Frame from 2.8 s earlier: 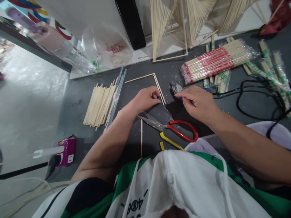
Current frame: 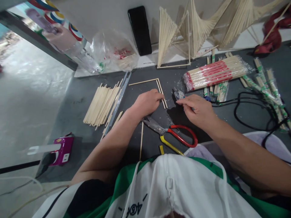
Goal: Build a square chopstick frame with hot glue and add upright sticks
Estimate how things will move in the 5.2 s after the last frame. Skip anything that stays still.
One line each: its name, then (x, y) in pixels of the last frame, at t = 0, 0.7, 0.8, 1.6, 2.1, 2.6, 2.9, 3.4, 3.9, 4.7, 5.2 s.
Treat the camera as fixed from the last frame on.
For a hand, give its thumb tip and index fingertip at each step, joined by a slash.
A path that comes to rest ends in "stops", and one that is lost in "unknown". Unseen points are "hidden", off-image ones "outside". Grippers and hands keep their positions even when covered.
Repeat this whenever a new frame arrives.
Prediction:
blue hot glue gun: (183, 97) (184, 100) (184, 100) (199, 87) (202, 87) (200, 89) (198, 90) (196, 98) (195, 92) (202, 93) (197, 102)
wooden chopstick: (161, 94) (151, 89) (150, 90) (138, 87) (140, 77) (143, 78) (140, 77) (147, 88) (152, 103) (156, 109) (151, 103)
left hand: (157, 101)/(163, 101) (147, 99)/(150, 92) (145, 100)/(148, 95) (136, 92)/(141, 91) (140, 81)/(141, 82) (142, 80)/(143, 81) (144, 78)/(146, 78) (151, 87)/(153, 91) (162, 107)/(167, 107) (168, 102)/(167, 104) (162, 99)/(162, 100)
right hand: (185, 104)/(176, 104) (190, 105)/(184, 94) (191, 106)/(184, 93) (197, 97)/(196, 89) (196, 96)/(200, 94) (195, 97)/(194, 91) (192, 100)/(191, 95) (185, 106)/(186, 103) (181, 104)/(182, 101) (185, 104)/(186, 105) (181, 109)/(186, 115)

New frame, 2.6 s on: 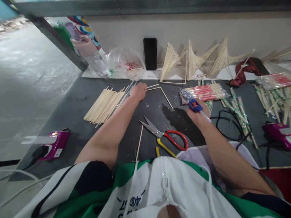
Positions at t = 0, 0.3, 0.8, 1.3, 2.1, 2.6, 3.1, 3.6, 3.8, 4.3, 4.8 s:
blue hot glue gun: (192, 103) (190, 104) (189, 109) (189, 104) (193, 106) (190, 112) (191, 112) (191, 112) (191, 112) (190, 112) (186, 105)
wooden chopstick: (146, 88) (144, 87) (152, 96) (157, 108) (157, 114) (154, 108) (155, 108) (155, 108) (155, 108) (154, 109) (151, 111)
left hand: (146, 90)/(146, 90) (148, 88)/(150, 89) (155, 96)/(156, 100) (164, 112)/(167, 112) (168, 109)/(167, 111) (164, 106)/(163, 107) (164, 106)/(163, 107) (164, 106)/(164, 107) (164, 106)/(163, 107) (162, 106)/(163, 108) (161, 111)/(162, 112)
right hand: (188, 109)/(187, 104) (186, 111)/(185, 107) (180, 114)/(181, 112) (178, 112)/(178, 110) (181, 113)/(181, 113) (178, 116)/(180, 122) (177, 117)/(182, 123) (177, 117)/(182, 123) (177, 117)/(182, 123) (179, 115)/(183, 120) (178, 110)/(181, 108)

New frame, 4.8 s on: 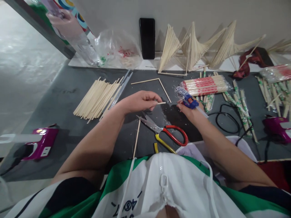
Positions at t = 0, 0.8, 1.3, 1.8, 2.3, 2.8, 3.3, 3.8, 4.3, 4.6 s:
blue hot glue gun: (187, 98) (183, 97) (182, 97) (182, 96) (182, 96) (183, 96) (183, 96) (183, 96) (182, 99) (184, 96)
right hand: (178, 104)/(181, 102) (176, 103)/(175, 101) (176, 104)/(174, 102) (176, 104)/(174, 103) (177, 105)/(174, 102) stops

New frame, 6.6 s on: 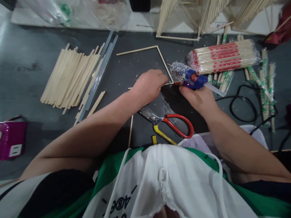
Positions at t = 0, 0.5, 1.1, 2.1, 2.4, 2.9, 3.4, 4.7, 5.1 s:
blue hot glue gun: (190, 76) (189, 77) (189, 76) (190, 76) (190, 75) (194, 75) (199, 75) (188, 77) (188, 78)
wooden chopstick: (151, 85) (151, 86) (151, 86) (151, 86) (151, 85) (159, 85) (159, 85) (152, 86) (152, 86)
left hand: (160, 84)/(162, 86) (160, 83)/(162, 86) (161, 84)/(162, 86) (161, 84)/(162, 86) (161, 84)/(163, 86) (162, 78)/(162, 79) (142, 70)/(146, 73) (156, 85)/(158, 85) (156, 85)/(158, 85)
right hand: (180, 88)/(178, 83) (180, 88)/(178, 84) (180, 88)/(179, 84) (181, 87)/(178, 84) (181, 88)/(179, 84) (182, 86)/(182, 82) (185, 84)/(186, 84) (180, 88)/(179, 85) (180, 88)/(178, 85)

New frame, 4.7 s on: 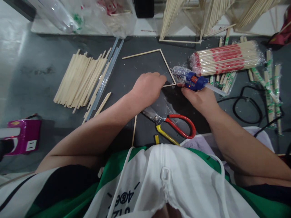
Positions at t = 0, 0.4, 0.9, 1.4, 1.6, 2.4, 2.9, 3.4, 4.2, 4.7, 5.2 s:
blue hot glue gun: (191, 79) (190, 79) (190, 79) (190, 79) (190, 79) (191, 79) (193, 77) (195, 77) (198, 78) stops
wooden chopstick: (101, 107) (101, 107) (101, 107) (101, 107) (101, 107) (101, 107) (101, 107) (101, 107) (101, 107) (104, 110) (111, 83)
wooden chopstick: (102, 107) (102, 107) (102, 107) (102, 107) (102, 107) (102, 107) (102, 107) (102, 107) (102, 107) (101, 115) (108, 138)
left hand: (159, 86)/(161, 86) (159, 86)/(161, 86) (159, 86)/(161, 86) (159, 86)/(162, 87) (159, 86)/(162, 86) (159, 86)/(162, 86) (156, 86)/(157, 84) (133, 79)/(137, 81) (100, 80)/(106, 80) (102, 111)/(105, 108) (106, 97)/(109, 93)

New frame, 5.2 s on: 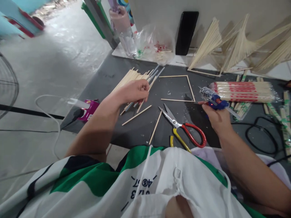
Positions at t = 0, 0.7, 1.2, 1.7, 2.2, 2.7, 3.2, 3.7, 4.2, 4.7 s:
blue hot glue gun: (215, 99) (213, 108) (214, 107) (214, 108) (214, 108) (213, 108) (227, 103) (200, 117) (197, 120) (198, 121)
wooden chopstick: (149, 90) (176, 104) (177, 106) (177, 107) (177, 107) (171, 95) (167, 88) (166, 87) stops
left hand: (146, 97)/(149, 95) (182, 101)/(183, 104) (182, 105)/(183, 107) (182, 105)/(184, 107) (182, 105)/(183, 107) (177, 92)/(177, 94) (170, 84)/(171, 86) (168, 82)/(170, 84) (169, 82)/(173, 84) (169, 82)/(173, 84)
right hand: (203, 105)/(201, 104) (198, 109)/(200, 110) (199, 108)/(201, 113) (199, 108)/(200, 110) (199, 108)/(201, 113) (199, 108)/(202, 111) (210, 104)/(207, 108) (190, 117)/(192, 118) (189, 121)/(196, 125) (190, 121)/(197, 125)

